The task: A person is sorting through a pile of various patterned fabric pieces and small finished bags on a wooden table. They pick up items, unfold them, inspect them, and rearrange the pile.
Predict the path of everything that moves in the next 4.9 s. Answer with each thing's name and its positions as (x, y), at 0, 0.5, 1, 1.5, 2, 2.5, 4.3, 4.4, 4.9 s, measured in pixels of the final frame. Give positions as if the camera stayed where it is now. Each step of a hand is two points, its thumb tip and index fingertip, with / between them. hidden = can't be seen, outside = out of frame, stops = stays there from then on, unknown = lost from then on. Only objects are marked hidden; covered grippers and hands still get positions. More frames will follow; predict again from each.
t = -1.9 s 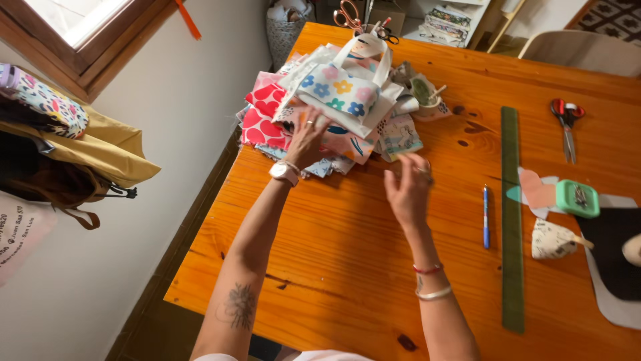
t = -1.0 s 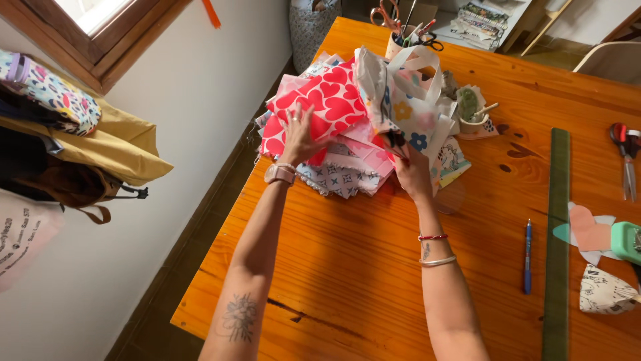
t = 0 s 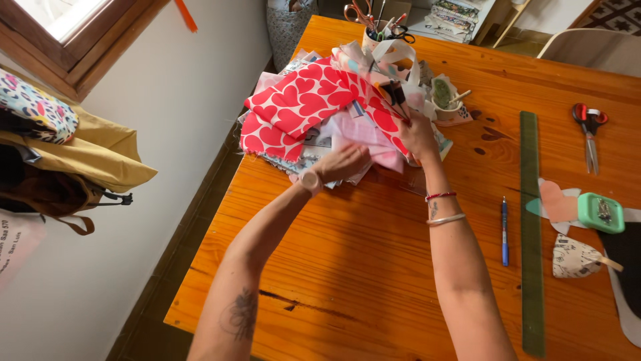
small white tote bag with flowers: (399, 80) (385, 98) (394, 117) stops
red heart-print fabric: (306, 103) (287, 110) (287, 110) (287, 110) (287, 110) (289, 106) (448, 118) (468, 146) (437, 184)
pale pink floral fabric strip: (366, 140) (380, 226) (372, 258) (388, 256) stops
peach abstract-print fabric: (381, 82) (364, 130) (385, 173) stops
lilac gingham fabric scrap: hidden (380, 192) (384, 207) stops
left hand: (365, 162)/(373, 154) (380, 276)/(383, 271) (383, 247)/(373, 218) (320, 181)/(312, 164) (320, 161)/(299, 113) (293, 92)/(291, 90) outside/(367, 1) (365, 24)/(365, 32) (402, 139)/(408, 145)
right hand: (392, 113)/(390, 114) (375, 149)/(369, 115) (437, 226)/(435, 211) (461, 229)/(478, 212) (364, 176)/(356, 129) (354, 177)/(365, 137) (523, 90)/(536, 82) (579, 55)/(588, 54) (515, 57)/(508, 65)

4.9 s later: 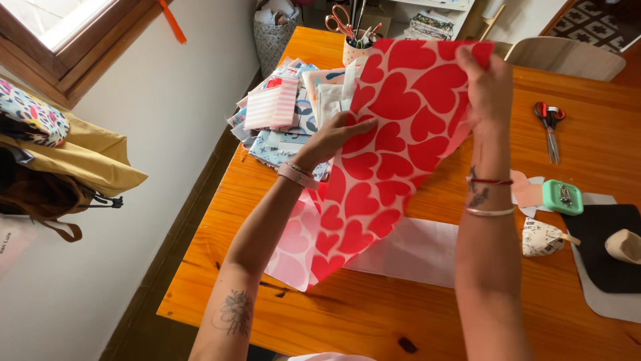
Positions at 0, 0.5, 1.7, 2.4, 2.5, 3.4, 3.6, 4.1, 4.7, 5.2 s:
red heart-print fabric: (396, 140) (373, 179) (379, 215) (432, 43) (407, 53) (376, 102) stops
pink striped fabric piece: (270, 105) (270, 105) (270, 105) (262, 100) (261, 100) (371, 90) (375, 115) stops
white fabric with blue round flowers: (306, 112) (306, 112) (306, 112) (306, 112) (306, 112) (306, 112) (297, 111) (297, 96) (355, 194) (353, 228)
left hand: (374, 121)/(381, 128) (379, 112)/(380, 124) (353, 174)/(359, 169) (288, 107)/(294, 112) (290, 116)/(291, 112) (350, 136)/(362, 103) (294, 118)/(281, 108) (276, 91)/(278, 85) (304, 193)/(300, 185) (397, 235)/(393, 218)
right hand: (460, 48)/(457, 56) (415, 134)/(444, 110) (360, 205)/(348, 142) (440, 75)/(443, 67) (393, 94)/(387, 72) (369, 107)/(376, 99) (385, 111)/(422, 91) (331, 160)/(337, 137) (400, 205)/(402, 190) (426, 239)/(396, 218)

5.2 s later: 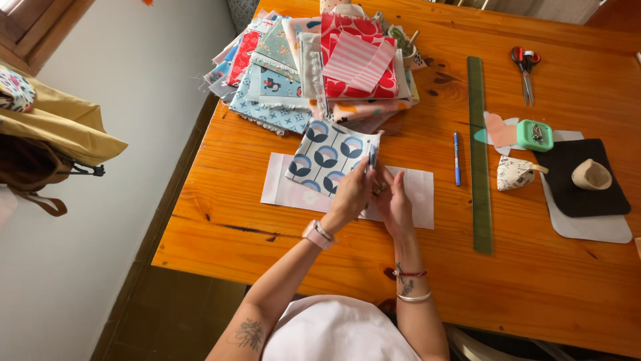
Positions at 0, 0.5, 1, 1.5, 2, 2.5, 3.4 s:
white fabric with blue round flowers: (333, 158) (329, 172) (347, 172) (330, 170) (318, 175) (327, 180) (325, 172)
left hand: (378, 172)/(374, 157) (370, 174)/(367, 159) (305, 150)/(305, 134) (334, 187)/(304, 154) (200, 140)/(204, 131) (232, 161)/(222, 149) (398, 232)/(403, 224)
right hand: (404, 170)/(376, 156) (381, 174)/(372, 167) (406, 183)/(411, 179) (413, 184)/(423, 178) (443, 187)/(451, 183) (478, 185)/(496, 181) (568, 173)/(587, 180)

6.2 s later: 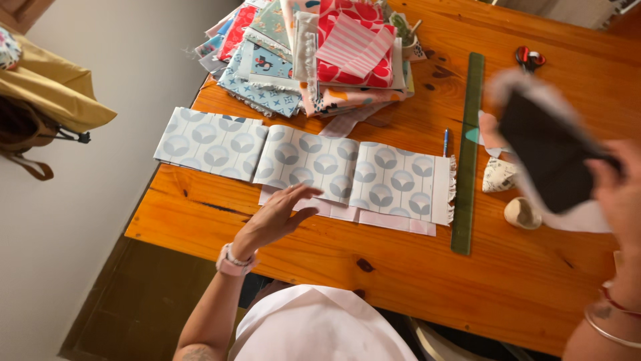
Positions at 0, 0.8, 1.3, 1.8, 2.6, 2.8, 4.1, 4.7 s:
red heart-print fabric: (353, 35) (353, 35) (353, 35) (353, 35) (353, 35) (353, 35) (353, 35) (358, 12)
pink striped fabric piece: (355, 46) (355, 46) (355, 46) (355, 46) (355, 46) (355, 46) (355, 46) (370, 34)
black rounded template: (551, 148) (405, 165) (396, 181) (402, 177) (317, 192) (345, 196) (395, 181) (395, 181)
grey paper template: (561, 206) (387, 207) (311, 157) (300, 158) (321, 136) (355, 132) (407, 127) (407, 127)
peach abstract-print fabric: (351, 98) (351, 98) (351, 98) (351, 98) (351, 98) (351, 98) (351, 98) (338, 27)
left hand: (317, 211)/(322, 193) (363, 160)/(359, 144) (278, 160)/(277, 145) (267, 171)/(266, 160) (290, 190)/(284, 178) (316, 191)/(311, 172) (301, 73)/(290, 53) (294, 58)/(287, 47)
right hand: (567, 164)/(574, 150) (428, 188)/(441, 183) (427, 203)/(442, 196) (432, 200)/(438, 196) (350, 197)/(363, 188) (368, 201)/(382, 183) (342, 108)/(326, 57) (355, 50)/(351, 66)

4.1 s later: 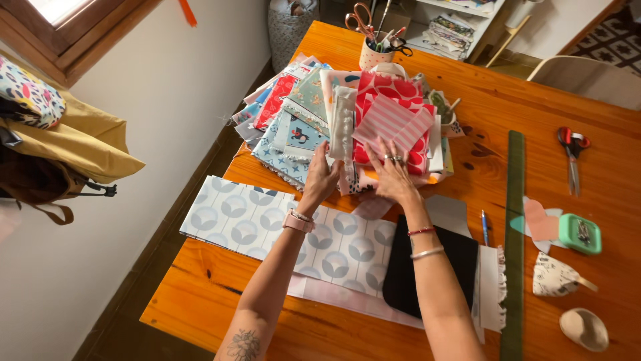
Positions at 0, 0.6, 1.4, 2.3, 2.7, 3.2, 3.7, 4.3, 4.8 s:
red heart-print fabric: (391, 105) (397, 94) (407, 91) (398, 97) (397, 103) stops
pink striped fabric piece: (393, 125) (411, 121) hidden (414, 125) (406, 152) stops
sage green printed fabric: (311, 95) (311, 95) (311, 95) (296, 87) (332, 211) (349, 261) (346, 291) (375, 168) (395, 132)
light blue cartoon-print fabric: (301, 134) (301, 134) (301, 134) (301, 134) (301, 134) (301, 134) (301, 134) (305, 108) (314, 114)
peach abstract-print fabric: (376, 178) (380, 116) (387, 120) (371, 119) (366, 145) (359, 177) stops
left hand: (341, 162)/(330, 140) (334, 146)/(328, 134) (351, 136)/(345, 123) (275, 107)/(275, 97) (294, 220)/(302, 205) (318, 244)/(317, 243) (316, 236)/(318, 226) (326, 115)/(311, 108) (310, 121)/(296, 111)
right hand: (378, 191)/(365, 143) (400, 144)/(391, 154) (419, 147)/(409, 152) (397, 158)/(394, 160) (374, 211)/(390, 168) (444, 280)/(482, 261) (448, 267)/(483, 253) (377, 190)/(404, 162) (364, 165)/(361, 143)

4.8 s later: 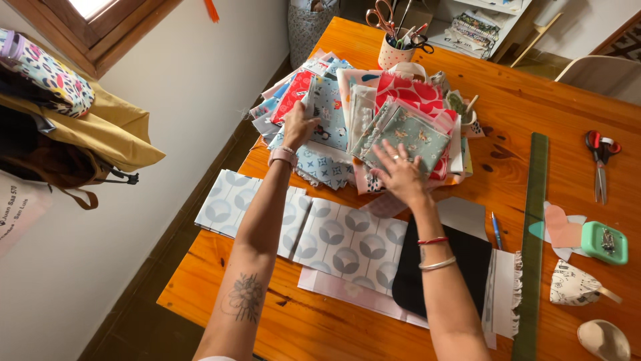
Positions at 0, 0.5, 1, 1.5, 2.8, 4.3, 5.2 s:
sage green printed fabric: (406, 138) (459, 157) (459, 157) (459, 157) (459, 157) hidden hidden
light blue cartoon-print fabric: (327, 112) (313, 107) (298, 89) (380, 135) (416, 154) (395, 165) (395, 165)
camouflage fabric: hidden hidden hidden (271, 94) (306, 113) (413, 129) (413, 129)
light blue monogram fabric: (320, 163) (320, 163) (320, 163) (320, 163) (320, 163) (313, 129) (325, 125)
left hand: (323, 120)/(309, 109) (287, 119)/(281, 103) (253, 114)/(245, 97) (323, 124)/(317, 113) (290, 117)/(282, 104) (293, 138)/(273, 127) (323, 135)/(318, 127)
right hand: (377, 167)/(374, 144) (385, 168)/(380, 147) (378, 165)/(377, 144) (399, 161)/(411, 149) (408, 192)/(416, 186) (385, 176)/(406, 152) (378, 193)/(401, 152)

